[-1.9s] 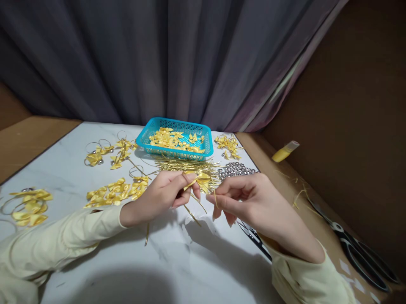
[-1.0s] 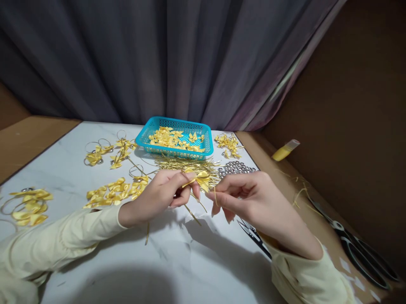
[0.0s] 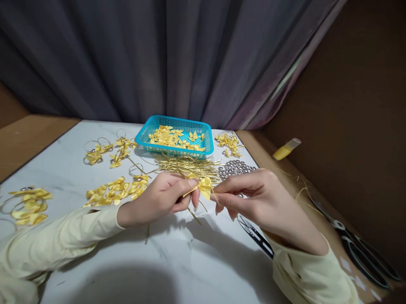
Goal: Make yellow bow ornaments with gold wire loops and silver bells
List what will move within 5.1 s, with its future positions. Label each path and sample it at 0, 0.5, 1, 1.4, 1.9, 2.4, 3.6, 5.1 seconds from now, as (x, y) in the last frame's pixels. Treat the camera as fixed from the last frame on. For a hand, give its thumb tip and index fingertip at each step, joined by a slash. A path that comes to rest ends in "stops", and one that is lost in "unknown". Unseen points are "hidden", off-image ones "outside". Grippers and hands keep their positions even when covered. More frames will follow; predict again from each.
yellow bow ornament with gold loop and silver bell: (203, 186) (203, 187) (203, 187) (202, 187) (202, 189) (200, 190) (204, 190) (206, 196)
left hand: (199, 180)/(189, 212) (197, 182)/(191, 212) (197, 182)/(188, 211) (195, 181)/(186, 210) (196, 185)/(184, 213) (198, 189)/(184, 217) (197, 194)/(181, 211) (195, 202)/(187, 216)
right hand: (215, 194)/(215, 211) (216, 198)/(219, 218) (213, 197)/(215, 217) (212, 197)/(213, 215) (215, 198)/(216, 217) (212, 199)/(213, 219) (229, 176)/(222, 176) (221, 192)/(223, 191)

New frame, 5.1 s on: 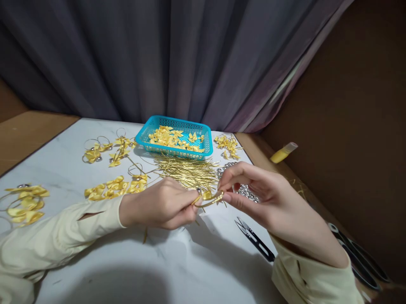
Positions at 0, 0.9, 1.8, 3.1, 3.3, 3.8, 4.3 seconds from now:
yellow bow ornament with gold loop and silver bell: (206, 196) (207, 202) (208, 203) (205, 208) (205, 207) (205, 206) (201, 189)
left hand: (195, 202)/(186, 216) (196, 205)/(185, 218) (200, 202)/(191, 222) (193, 213)/(180, 228) (192, 213)/(179, 229) (192, 211)/(176, 228) (198, 184)/(189, 209)
right hand: (221, 193)/(222, 192) (224, 194)/(213, 200) (214, 196)/(215, 207) (211, 209)/(219, 225) (213, 203)/(224, 223) (216, 202)/(226, 224) (239, 181)/(236, 188)

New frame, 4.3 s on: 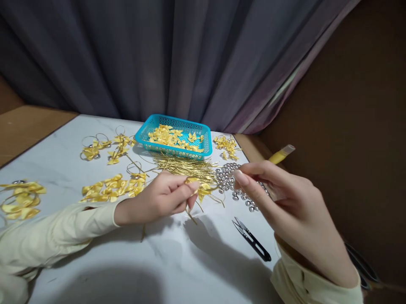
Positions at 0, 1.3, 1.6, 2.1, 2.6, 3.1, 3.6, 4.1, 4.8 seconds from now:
yellow bow ornament with gold loop and silver bell: (200, 189) (201, 181) stops
left hand: (197, 184)/(188, 209) (197, 177)/(185, 202) (197, 179)/(183, 206) (195, 177)/(184, 201) (196, 175)/(189, 199) (195, 179)/(189, 203) (194, 188)/(190, 206) (193, 185)/(191, 205) (195, 181)/(187, 205)
right hand: (238, 182)/(235, 188) (203, 189)/(213, 183) (200, 191)/(205, 203) (205, 194)/(209, 207) (209, 197)/(203, 208) (205, 195)/(200, 202) (200, 195)/(203, 201) (201, 195)/(205, 200) (203, 196)/(205, 194)

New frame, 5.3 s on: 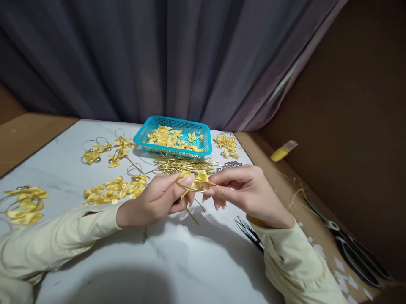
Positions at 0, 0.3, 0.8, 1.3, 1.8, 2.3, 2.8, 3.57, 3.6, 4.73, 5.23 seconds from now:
yellow bow ornament with gold loop and silver bell: (198, 180) (198, 179) (199, 180) (201, 183) (202, 186) (199, 183) (199, 187) (200, 186) (200, 186) (202, 194) (204, 198)
left hand: (191, 177)/(186, 204) (191, 177)/(187, 203) (193, 180)/(188, 204) (197, 181)/(185, 205) (198, 185)/(185, 212) (194, 185)/(183, 211) (194, 191)/(186, 211) (193, 190)/(181, 206) (193, 189)/(181, 206) (196, 199)/(182, 213) (198, 204)/(183, 218)
right hand: (203, 194)/(205, 194) (204, 191)/(205, 194) (206, 191)/(206, 195) (210, 191)/(209, 202) (212, 197)/(215, 216) (202, 193)/(201, 202) (202, 195)/(195, 196) (221, 179)/(210, 172) (226, 177)/(214, 170) unknown

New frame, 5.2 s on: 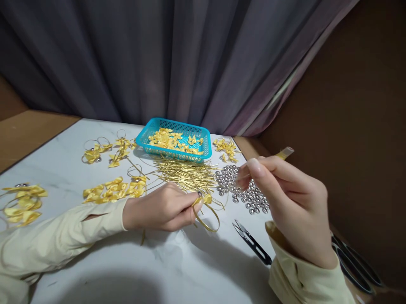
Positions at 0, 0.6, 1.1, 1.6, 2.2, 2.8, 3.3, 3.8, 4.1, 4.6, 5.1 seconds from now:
yellow bow ornament with gold loop and silver bell: (204, 200) (206, 202) (203, 194) (202, 196) (200, 195) (198, 193) (199, 188) (199, 199) (199, 201) (199, 200) (197, 196)
left hand: (198, 206)/(184, 219) (202, 198)/(190, 220) (199, 188)/(187, 209) (197, 187)/(183, 207) (199, 186)/(187, 214) (197, 189)/(192, 214) (198, 183)/(194, 208) (197, 194)/(193, 217) (196, 197)/(193, 219) (196, 200)/(193, 219) (196, 194)/(191, 212)
right hand: (251, 168)/(240, 184) (231, 164)/(224, 159) (219, 194)/(215, 195) (216, 196)/(210, 200) (211, 194)/(205, 197) (211, 196)/(198, 196) (224, 188)/(215, 182) (214, 198)/(204, 204) (216, 200)/(203, 205) (216, 203)/(203, 206) (276, 187)/(268, 184)

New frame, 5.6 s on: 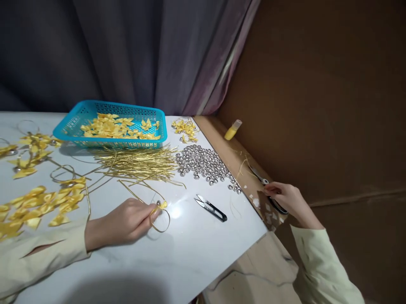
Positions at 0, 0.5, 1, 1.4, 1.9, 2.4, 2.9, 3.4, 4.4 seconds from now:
yellow bow ornament with gold loop and silver bell: (161, 208) (159, 211) (160, 212) (161, 211) (162, 213) (163, 213) (162, 212) (162, 209) (144, 196)
left hand: (154, 214)/(146, 226) (156, 217)/(145, 228) (156, 217)/(147, 227) (157, 218)/(146, 227) (156, 218)/(147, 230) (156, 217)/(149, 229) (156, 217)/(150, 228) (155, 214)/(148, 225) (142, 191)/(137, 221)
right hand: (270, 191)/(263, 191) (279, 197)/(281, 209) (261, 216)/(270, 231) (258, 175)/(257, 175) unknown

